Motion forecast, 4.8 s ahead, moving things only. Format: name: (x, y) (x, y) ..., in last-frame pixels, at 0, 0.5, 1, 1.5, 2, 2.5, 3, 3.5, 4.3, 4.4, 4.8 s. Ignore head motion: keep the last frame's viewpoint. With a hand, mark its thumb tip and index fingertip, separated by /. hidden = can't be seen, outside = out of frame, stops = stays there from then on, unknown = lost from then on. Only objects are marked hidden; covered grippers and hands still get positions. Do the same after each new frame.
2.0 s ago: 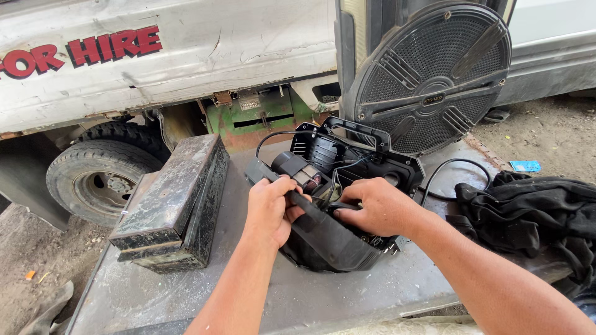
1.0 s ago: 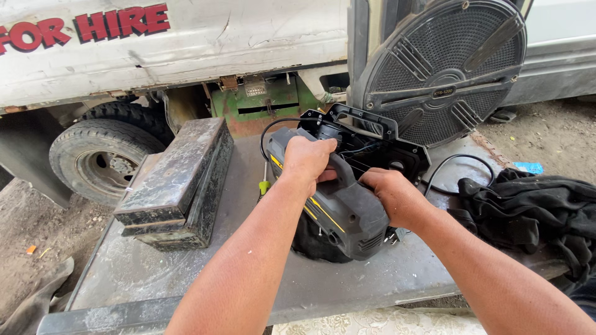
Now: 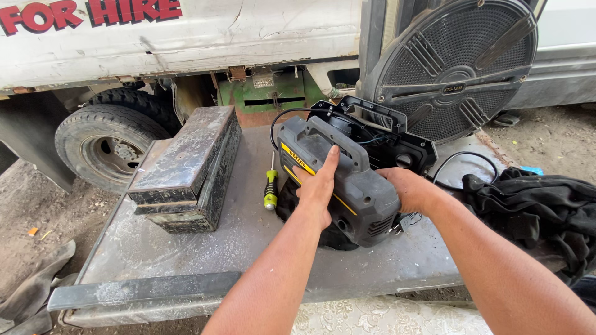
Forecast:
grey plastic housing half with yellow stripe: (337, 182) (337, 183) (330, 180) (282, 171) (264, 175) (253, 183) (267, 185) (268, 182) (246, 153) (249, 150) (243, 160)
black plastic housing half with dial: (382, 140) (382, 140) (382, 140) (382, 140) (382, 140) (382, 140) (382, 140) (362, 141) (364, 146) (365, 146) (365, 153)
electric motor and pump assembly: hidden hidden (387, 195) (348, 188) (347, 189) (347, 192) stops
left hand: (338, 149)/(291, 170) (336, 159)/(299, 167) (324, 147)/(300, 157) (265, 137)/(293, 151) (236, 154)/(262, 154) (225, 178)/(244, 169) (232, 175)/(252, 173) (274, 191)/(243, 175) (225, 150)/(218, 148) (225, 151)/(217, 148) (323, 179)/(288, 159)
right hand: (372, 213)/(362, 186) (369, 205)/(362, 184) (363, 174)/(360, 167) (370, 183)/(366, 170) (370, 189)/(368, 177) (370, 195)/(377, 186) (362, 174)/(376, 160) (384, 150)/(401, 119) (413, 144)/(399, 117) (414, 146)/(400, 117) (412, 149)/(399, 123)

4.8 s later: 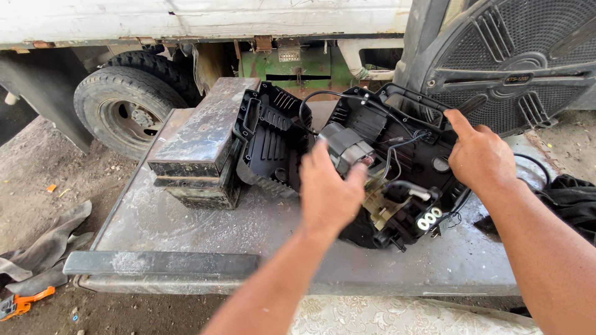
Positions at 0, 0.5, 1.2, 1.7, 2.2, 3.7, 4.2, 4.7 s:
black plastic housing half with dial: (402, 141) (400, 146) (407, 144) (412, 146) (415, 147) (412, 136) stops
electric motor and pump assembly: (377, 191) (375, 194) (366, 182) (354, 183) (355, 182) (351, 181) (351, 176) (349, 174)
left hand: (360, 168)/(322, 141) (372, 183)/(337, 187) (372, 159)/(350, 161) (361, 157)/(326, 142) (355, 161)/(335, 161) (335, 135)/(342, 129) (336, 134)/(340, 129) (334, 130)/(338, 125)
right hand: (460, 143)/(449, 111) (461, 147)/(451, 115) (463, 143)/(458, 137) (472, 142)/(468, 131) (473, 144)/(487, 121) (381, 181)/(376, 184) (385, 183)/(381, 186) (389, 165)/(388, 157)

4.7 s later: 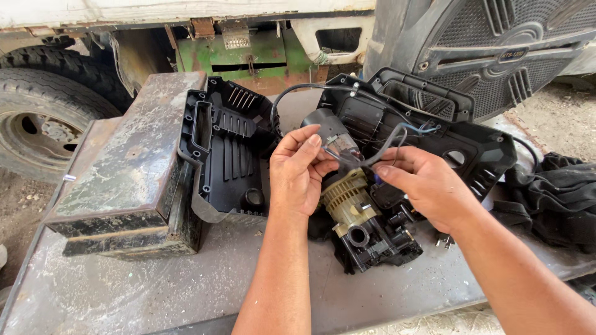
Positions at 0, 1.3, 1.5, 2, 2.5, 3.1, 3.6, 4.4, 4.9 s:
small grey microswitch on a cable: (322, 145) (342, 136) (344, 138) (317, 132) (308, 129) (330, 116) (352, 94) (354, 90) (345, 98)
left hand: (314, 136)/(318, 129) (330, 152)/(334, 138) (333, 153)/(335, 137) (305, 140)/(310, 131) (296, 138)/(298, 128) (293, 133)/(303, 126) (302, 159)/(301, 140) (315, 146)/(314, 147) (316, 146)/(316, 149)
right hand: (384, 170)/(379, 160) (352, 165)/(353, 144) (353, 166)/(352, 144) (397, 149)/(409, 116) (380, 157)/(388, 141) (367, 156)/(363, 154) (387, 141)/(376, 146) (393, 133)/(378, 143) (381, 134)/(372, 145)

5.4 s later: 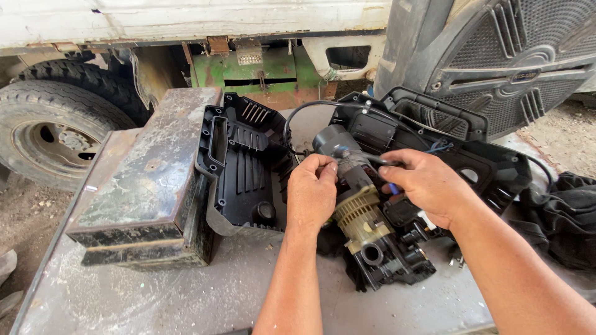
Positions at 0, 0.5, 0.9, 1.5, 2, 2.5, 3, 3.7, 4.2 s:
electric motor and pump assembly: (359, 210) (359, 210) (366, 209) (360, 212) (359, 210) (367, 214) (353, 213) (348, 206) (351, 211)
small grey microswitch on a cable: (343, 152) (351, 179) (351, 163) (351, 163) (351, 163) (351, 163) hidden hidden hidden
left hand: (333, 165)/(337, 166) (337, 174)/(338, 167) (340, 197)/(337, 184) (326, 215)/(323, 191) (328, 215)/(324, 196) (350, 180)/(335, 177) (345, 157)/(345, 160) (317, 157)/(319, 142) (323, 155)/(326, 146)
right hand: (380, 170)/(374, 162) (398, 190)/(400, 163) (399, 209)/(392, 191) (384, 198)/(373, 161) (394, 190)/(387, 146) (397, 198)/(395, 194) (372, 220)/(379, 210) (383, 195)/(379, 170) (366, 213)/(361, 194)

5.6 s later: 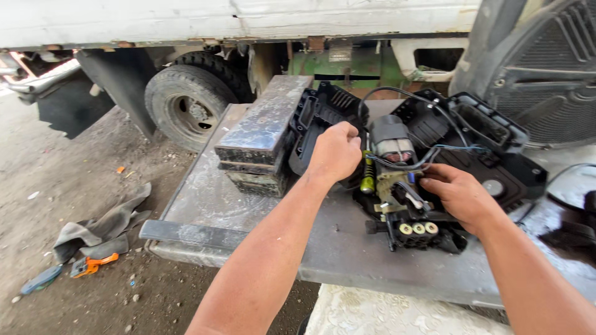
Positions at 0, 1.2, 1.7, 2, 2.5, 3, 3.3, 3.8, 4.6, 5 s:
electric motor and pump assembly: (399, 184) (397, 190) (398, 186) (402, 190) (402, 185) (403, 186) (411, 184) (407, 186) (402, 183) (402, 182)
small grey microswitch on a cable: hidden hidden hidden (376, 177) (378, 175) (394, 181) (400, 178) (401, 185) (384, 179) (381, 183)
left hand: (359, 137)/(356, 133) (375, 204)/(366, 157) (354, 195)/(356, 173) (373, 188)/(373, 171) (375, 176)/(374, 175) (400, 194)/(396, 176) (400, 203)/(399, 173) (403, 191)/(404, 189) (375, 181)/(380, 177) (375, 183)/(374, 176)
right hand: (422, 183)/(416, 172) (424, 187)/(419, 173) (427, 191)/(423, 178) (433, 188)/(426, 180) (430, 202)/(420, 189) (447, 191)/(432, 188) (444, 200)/(432, 195) (430, 198)/(420, 195) (424, 195)/(413, 194) (424, 198)/(413, 196)

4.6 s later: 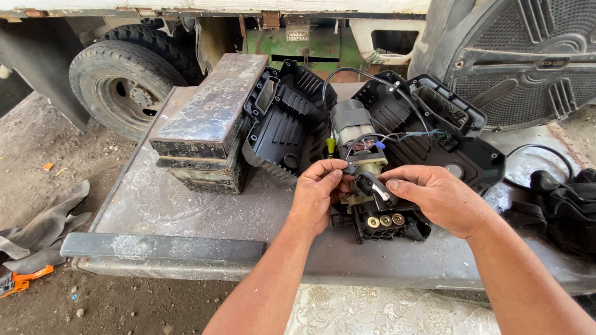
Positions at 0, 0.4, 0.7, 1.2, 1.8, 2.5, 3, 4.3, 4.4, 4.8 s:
black plastic housing half with dial: (428, 138) (428, 138) (428, 138) (428, 138) (425, 144) (427, 151) (427, 157) (420, 145) stops
left hand: (340, 171)/(345, 166) (341, 173)/(339, 166) (340, 176)/(344, 161) (337, 164)/(338, 152) (399, 129)/(397, 121) (425, 139)/(427, 129) (425, 140)/(425, 139) (372, 131)/(372, 120) (397, 135)/(392, 125) (385, 128)/(385, 127)
right hand: (389, 184)/(378, 183) (389, 187)/(378, 185) (387, 188)/(374, 185) (388, 188)/(376, 185) (458, 155)/(489, 109) (468, 151)/(479, 124) (466, 149)/(472, 132) (471, 150)/(475, 135) stops

